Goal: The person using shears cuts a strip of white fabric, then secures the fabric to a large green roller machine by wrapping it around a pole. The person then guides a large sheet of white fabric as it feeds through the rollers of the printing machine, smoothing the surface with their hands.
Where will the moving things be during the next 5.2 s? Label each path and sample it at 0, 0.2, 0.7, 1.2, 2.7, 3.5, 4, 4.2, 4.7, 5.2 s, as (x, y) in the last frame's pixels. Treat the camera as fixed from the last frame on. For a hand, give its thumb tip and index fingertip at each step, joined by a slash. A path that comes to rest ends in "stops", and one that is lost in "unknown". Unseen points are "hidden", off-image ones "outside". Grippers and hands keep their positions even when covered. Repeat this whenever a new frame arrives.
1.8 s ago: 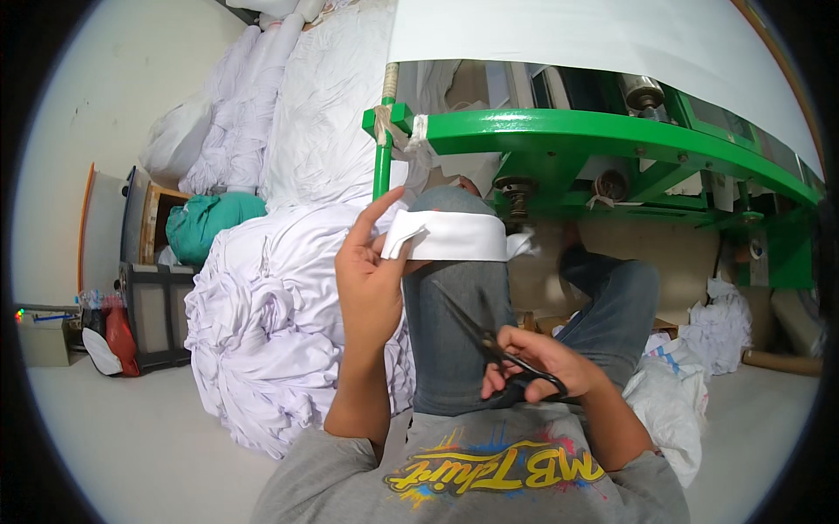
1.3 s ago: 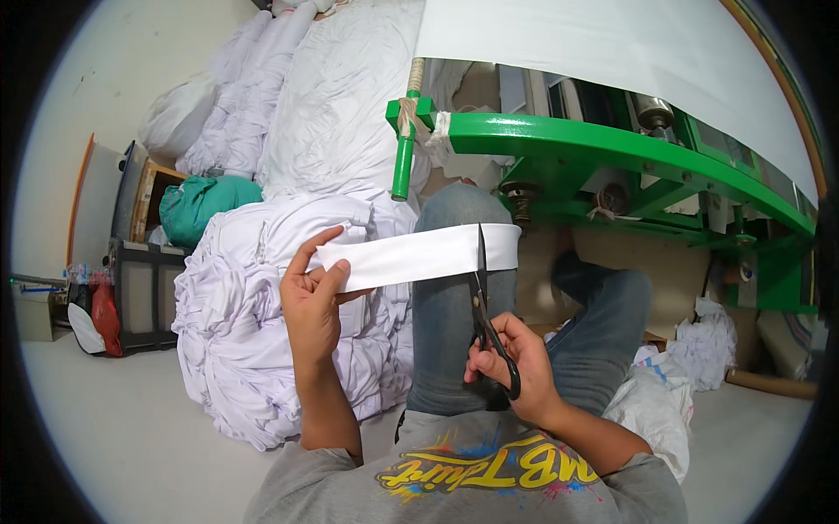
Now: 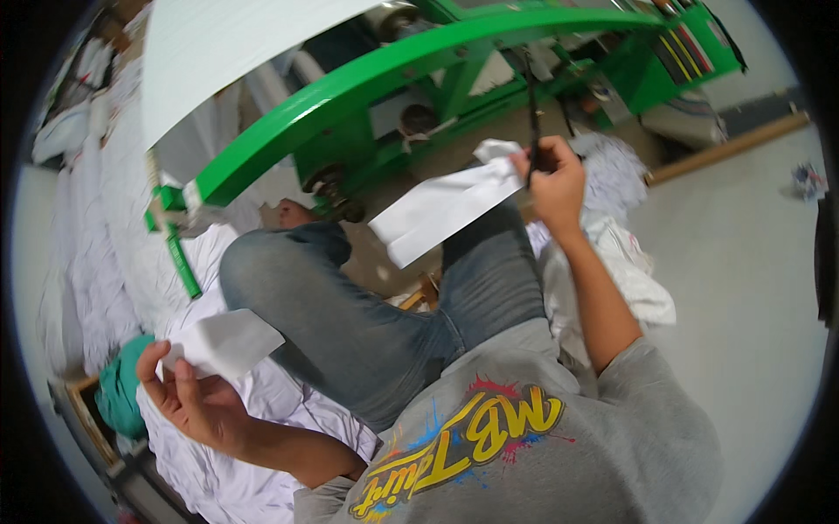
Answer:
black fabric shears: (534, 124) (598, 182) (541, 174) (375, 251) (375, 259) hidden hidden hidden hidden hidden
white fabric strip: (229, 342) (258, 318) (258, 226) (292, 263) (318, 147) (311, 136) (287, 157) (285, 161) (292, 167) (282, 171)
white fabric offcut: (443, 206) (553, 199) hidden hidden hidden hidden hidden hidden hidden hidden
left hand: (178, 367)/(156, 347) (189, 343)/(182, 327) (264, 237)/(256, 223) (285, 268)/(277, 255) (304, 154)/(301, 160) (317, 147)/(314, 140) (286, 155)/(285, 146) (270, 164)/(268, 157) (272, 170)/(268, 166) (272, 171)/(267, 165)
right hand: (519, 159)/(531, 153) (596, 212)/(605, 206) (533, 198)/(538, 200) (375, 276)/(387, 272) (360, 262)/(368, 251) (375, 263)/(375, 256) (377, 263)/(379, 257) (380, 261)/(380, 255) (372, 263)/(378, 250) (355, 278)/(361, 271)

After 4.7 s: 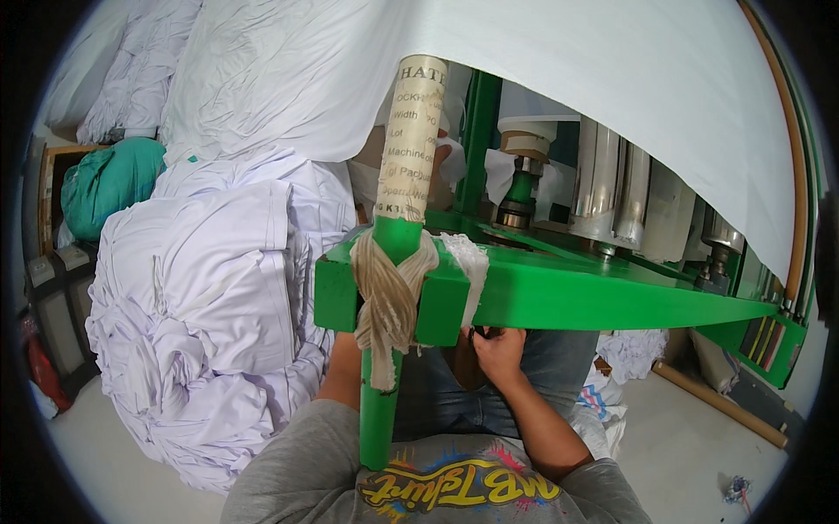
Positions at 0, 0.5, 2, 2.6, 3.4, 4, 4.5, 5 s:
white fabric strip: (472, 168) (455, 158) (449, 160) (458, 163) (467, 165) (507, 167) (518, 174) (517, 173)
left hand: (449, 149)/(445, 136) (446, 149)/(443, 132) (455, 162)/(450, 150) (461, 161)/(455, 155) (465, 160)/(460, 150) (495, 163)/(493, 151) (501, 173)/(494, 176) (505, 177)/(501, 192)
right hand: (466, 325)/(481, 320) (447, 339)/(454, 331) (452, 336)/(454, 322) (444, 340)/(452, 330) (450, 333)/(457, 327) (471, 267)/(469, 243) (488, 231)/(478, 232) (497, 232)/(473, 231)

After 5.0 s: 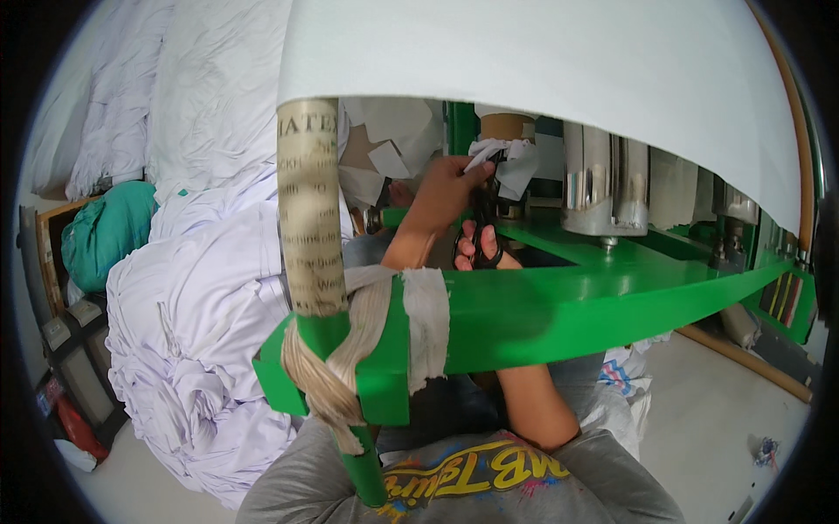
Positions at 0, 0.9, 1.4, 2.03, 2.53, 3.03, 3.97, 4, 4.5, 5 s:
black fabric shears: (486, 210) (490, 214) (491, 222) (481, 223) (485, 233) (502, 332) (509, 301) (504, 297) (535, 288) (619, 320)
left hand: (492, 166)/(491, 182) (497, 167)/(490, 194) (492, 185)/(488, 204) (497, 155)/(492, 134) (503, 161)/(501, 146) (511, 163)/(516, 145) (387, 247)/(361, 226) (385, 248)/(358, 229) (393, 235)/(373, 219) (432, 224)/(411, 202)
right hand: (491, 227)/(466, 228) (500, 232)/(473, 239) (511, 242)/(486, 241) (497, 295)/(490, 284) (495, 260)/(481, 249) (508, 343)/(516, 353) (512, 305)/(508, 304) (507, 302)/(504, 300) (532, 287)/(520, 294) (604, 338)/(619, 335)

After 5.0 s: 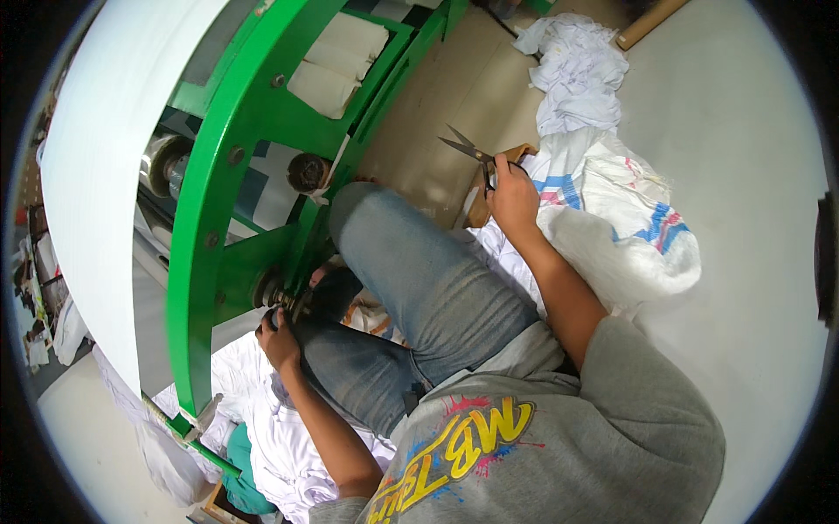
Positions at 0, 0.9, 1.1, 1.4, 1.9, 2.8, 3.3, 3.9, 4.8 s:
black fabric shears: (480, 157) (322, 296) (296, 356) (336, 355) (329, 333) (300, 386) (296, 367) (368, 394) (348, 384)
narrow white fabric strip: hidden (333, 362) (311, 411) (322, 397) (301, 431) (329, 416) (329, 412) (322, 384) (334, 387)
left hand: (279, 311)/(269, 311) (337, 375)/(327, 358) (301, 421)/(298, 412) (311, 396)/(296, 393) (294, 432)/(284, 424) (329, 418)/(318, 412) (327, 421)/(323, 415) (320, 410)/(321, 407) (338, 416)/(338, 414)
right hand: (494, 184)/(499, 165) (344, 370)/(329, 311) (331, 407)/(306, 366) (349, 381)/(339, 355) (340, 360)/(341, 337) (335, 404)/(311, 387) (328, 382)/(304, 363) (376, 406)/(392, 397) (356, 398)/(381, 379)

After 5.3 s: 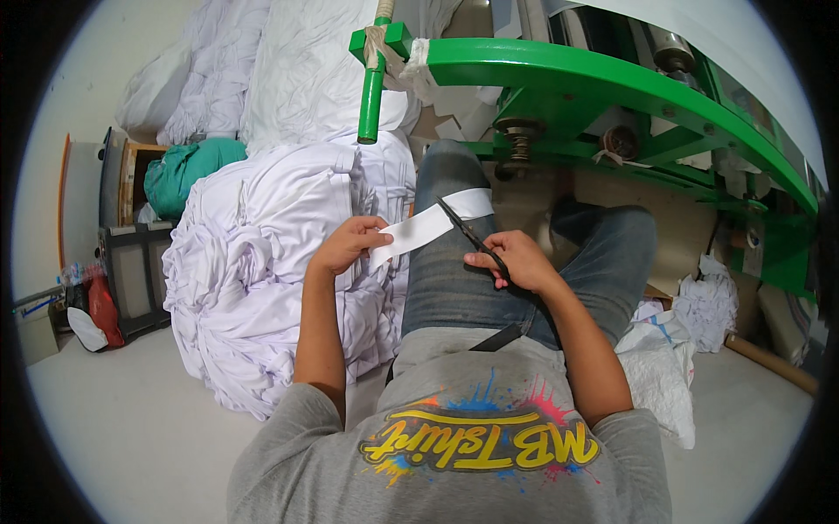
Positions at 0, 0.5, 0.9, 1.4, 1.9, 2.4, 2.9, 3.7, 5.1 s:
black fabric shears: (471, 237) (503, 223) (513, 217) (507, 223) (509, 203) (495, 207) (499, 203) (495, 205) hidden
narrow white fabric strip: (422, 228) (432, 188) (484, 170) (475, 188) (490, 202) (483, 225) (487, 223) (481, 222) hidden
left hand: (388, 238)/(388, 239) (426, 199)/(428, 192) (478, 170)/(479, 171) (479, 180)/(476, 180) (495, 205)/(491, 199) (515, 63)/(510, 40) (441, 16)/outside (506, 37)/outside outside
right hand: (466, 258)/(492, 270) (491, 233)/(503, 249) (496, 221)/(506, 233) (490, 224)/(498, 226) (495, 218)/(509, 204) (491, 230)/(500, 212) (501, 224)/(504, 213) (491, 224)/(498, 217) (469, 243)/(473, 229)

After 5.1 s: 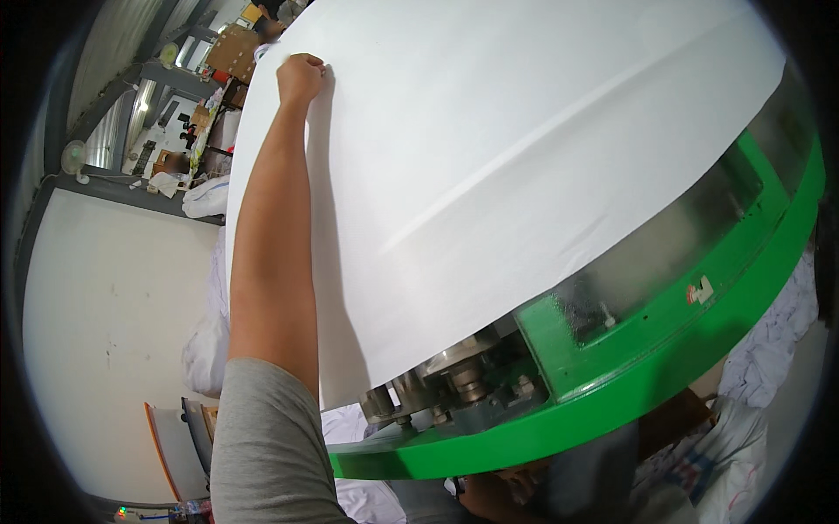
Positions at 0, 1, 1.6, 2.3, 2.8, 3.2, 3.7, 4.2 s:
black fabric shears: hidden (458, 485) (459, 478) (457, 473) (453, 470) (448, 460) (464, 453) (464, 450)
narrow white fabric strip: hidden (447, 487) (447, 485) (442, 478) (439, 479) (439, 472) (454, 463) (454, 462)
left hand: (318, 68)/(322, 66) (392, 49)/(381, 42) (362, 53)/(341, 52) (711, 302)/(740, 211) (770, 288)/(779, 191) (639, 3)/outside (629, 446)/(699, 382) (367, 516)/(379, 508)
right hand: (458, 488)/(464, 471) (452, 491)/(465, 478) (454, 487)/(464, 475) (450, 484)/(460, 465) (440, 477)/(451, 459) (450, 477)/(454, 467) (465, 463)/(469, 452) (464, 462)/(465, 442)

